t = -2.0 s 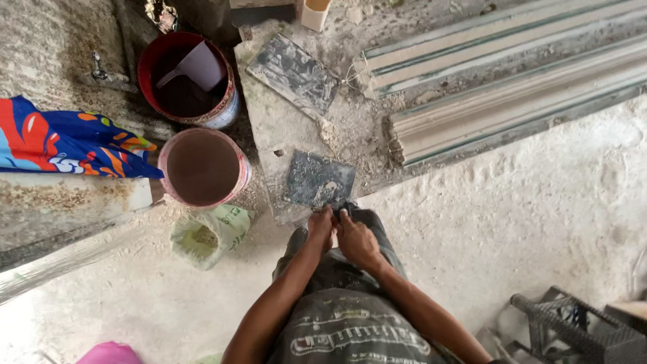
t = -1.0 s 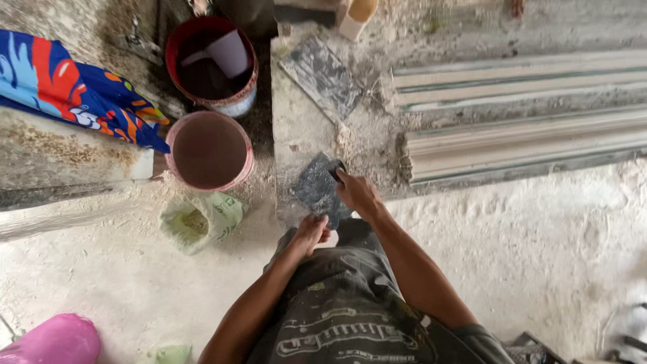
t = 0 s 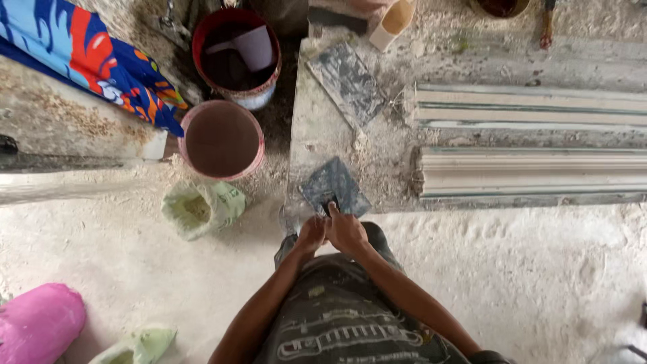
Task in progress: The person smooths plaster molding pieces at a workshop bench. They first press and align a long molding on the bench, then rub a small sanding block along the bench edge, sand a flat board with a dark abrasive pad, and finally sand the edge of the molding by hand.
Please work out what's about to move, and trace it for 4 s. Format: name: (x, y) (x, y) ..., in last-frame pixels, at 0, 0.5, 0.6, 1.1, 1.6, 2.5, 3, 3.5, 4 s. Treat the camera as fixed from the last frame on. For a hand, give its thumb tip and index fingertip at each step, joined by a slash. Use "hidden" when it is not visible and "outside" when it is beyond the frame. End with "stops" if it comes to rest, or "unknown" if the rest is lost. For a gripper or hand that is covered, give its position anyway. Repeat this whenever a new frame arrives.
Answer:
narrow putty knife: (331, 206) (327, 178) (332, 185) (363, 221) (346, 195) (338, 206) (328, 185) (331, 202) (327, 196)
left hand: (335, 213)/(332, 224) (335, 213)/(335, 222) (334, 215)/(332, 223) (332, 217)/(333, 225) (329, 218)/(328, 223) (313, 192)/(312, 172) (313, 190)/(305, 171) (316, 202)/(286, 182) (314, 198)/(293, 180)
right hand: (323, 197)/(326, 172) (322, 199)/(327, 182) (327, 201)/(332, 182) (354, 220)/(357, 203) (343, 205)/(344, 190) (336, 225)/(338, 201) (332, 209)/(331, 190) (327, 202)/(327, 183) (325, 212)/(324, 192)

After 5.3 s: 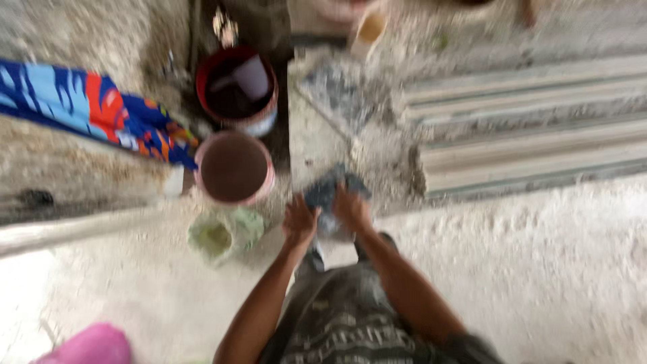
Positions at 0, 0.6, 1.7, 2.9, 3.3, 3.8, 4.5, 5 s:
square dark metal plate: (335, 194) (326, 200) (305, 222) (318, 212) (326, 204) (327, 210) (456, 126) (534, 18)
narrow putty knife: (340, 182) (348, 161) (318, 200) (318, 204) (332, 190) (366, 191) (490, 150) (554, 48)
left hand: (321, 208)/(297, 192) (316, 211)/(293, 200) (291, 217)/(288, 205) (301, 221)/(303, 208) (310, 212)/(311, 200) (315, 213)/(311, 202) (321, 148)/(325, 120) (294, 151)/(311, 117)
right hand: (336, 185)/(340, 174) (344, 170)/(353, 162) (315, 215)/(315, 205) (332, 216)/(329, 222) (339, 208)/(337, 206) (356, 216)/(367, 208) (472, 151)/(473, 156) (539, 39)/(537, 44)

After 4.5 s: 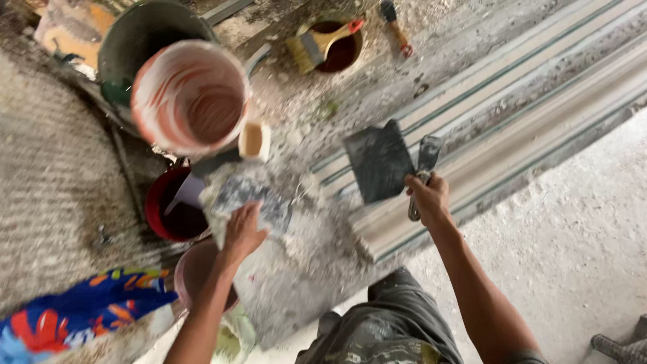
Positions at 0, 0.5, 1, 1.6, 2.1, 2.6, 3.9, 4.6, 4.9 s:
square dark metal plate: (380, 162) (416, 5) (402, 23) stops
rectangular plaster-streaked plate: (252, 205) (249, 207) (233, 241) (286, 263) (294, 298) (296, 297) (299, 281) (300, 275) (298, 275)
narrow putty knife: (425, 170) (447, 41) (460, 89) (406, 249) (334, 292) (333, 266) (354, 290) (313, 230) (333, 249)
left hand: (269, 230)/(261, 203) (243, 247)/(247, 206) (203, 274)/(200, 270) (286, 250)/(283, 254) (310, 293)/(323, 293) (322, 289)/(335, 295) (324, 282)/(294, 248) stops
right hand: (408, 178)/(412, 180) (428, 39)/(429, 44) (452, 88)/(452, 93) (399, 257)/(398, 260) (335, 302)/(332, 280) (324, 265)/(325, 244) (352, 301)/(349, 277) (318, 244)/(317, 228) (338, 263)/(334, 249)

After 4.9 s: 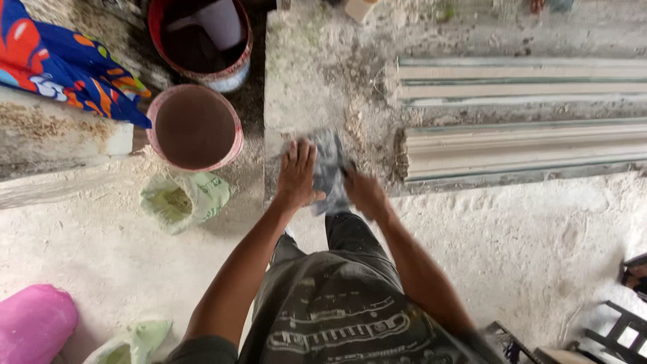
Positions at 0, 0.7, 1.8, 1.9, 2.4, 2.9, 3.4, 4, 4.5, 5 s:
narrow putty knife: (347, 169) (336, 168) (321, 141) (329, 176) (319, 163) (312, 155) (314, 177) (312, 164) (322, 183) (318, 152)
left hand: (325, 196)/(313, 145) (325, 193)/(304, 140) (321, 194)/(297, 142) (321, 194)/(294, 143) (321, 192)/(288, 146) (320, 192)/(287, 146) (318, 179)/(277, 146) (319, 191)/(279, 151) (321, 194)/(287, 151) (318, 195)/(288, 152)
right hand: (348, 183)/(346, 170) (333, 175)/(330, 152) (323, 165)/(324, 155) (323, 170)/(323, 153) (318, 168)/(315, 149) (314, 175)/(314, 156) (308, 181)/(311, 162) (307, 182)/(308, 161) (317, 183)/(317, 163) (322, 176)/(321, 158)

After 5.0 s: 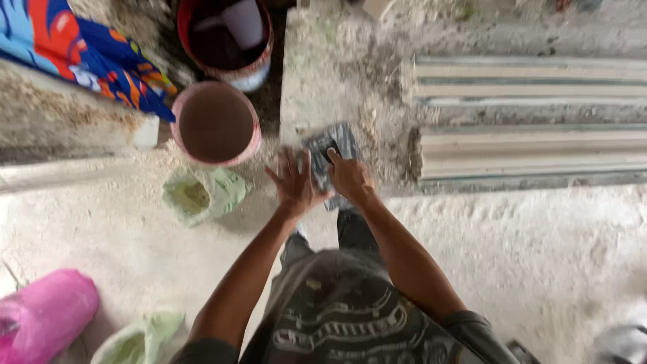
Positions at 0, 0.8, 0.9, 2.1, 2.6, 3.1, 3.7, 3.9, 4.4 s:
narrow putty knife: (332, 154) (324, 182) (330, 196) (336, 214) (341, 195) (335, 213) (344, 219) (360, 198) (355, 206)
left hand: (329, 197)/(301, 153) (308, 156)/(306, 153) (304, 161)/(303, 157) (309, 158)/(307, 154) (309, 162)/(307, 154) (305, 159)/(304, 158) (299, 163)/(298, 158) (300, 158)/(300, 157) (296, 165)/(294, 162)
right hand: (334, 178)/(334, 160) (328, 207)/(330, 189) (328, 211)/(329, 191) (333, 224)/(335, 206) (337, 214)/(340, 200) (337, 230)/(335, 210) (341, 227)/(343, 207) (352, 218)/(361, 202) (349, 210)/(354, 193)

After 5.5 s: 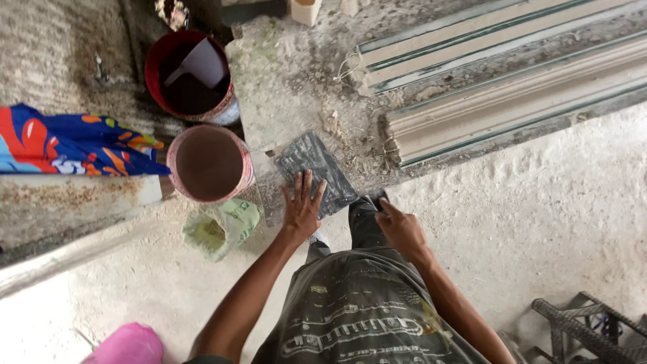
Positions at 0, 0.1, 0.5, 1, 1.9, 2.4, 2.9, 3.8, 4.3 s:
rectangular plaster-streaked plate: (313, 176) (316, 171) (285, 169) (303, 178) (309, 177) (311, 176) (317, 175) (322, 173) (321, 172)
narrow putty knife: (381, 202) (388, 198) (394, 202) (350, 206) (327, 165) (332, 179) (340, 194) (330, 182) (327, 137)
left hand: (319, 223)/(320, 181) (323, 217)/(325, 182) (255, 163)/(251, 172) (313, 192)/(283, 149) (313, 206)/(292, 152) (318, 201)/(283, 148) (325, 197)/(290, 156) (330, 195)/(295, 152) (329, 196)/(301, 151)
right hand: (379, 216)/(381, 201) (386, 213)/(389, 197) (388, 216)/(396, 199) (348, 221)/(348, 200) (326, 177)/(325, 160) (334, 193)/(333, 172) (338, 202)/(333, 182) (327, 181)/(326, 170) (325, 160)/(329, 144)

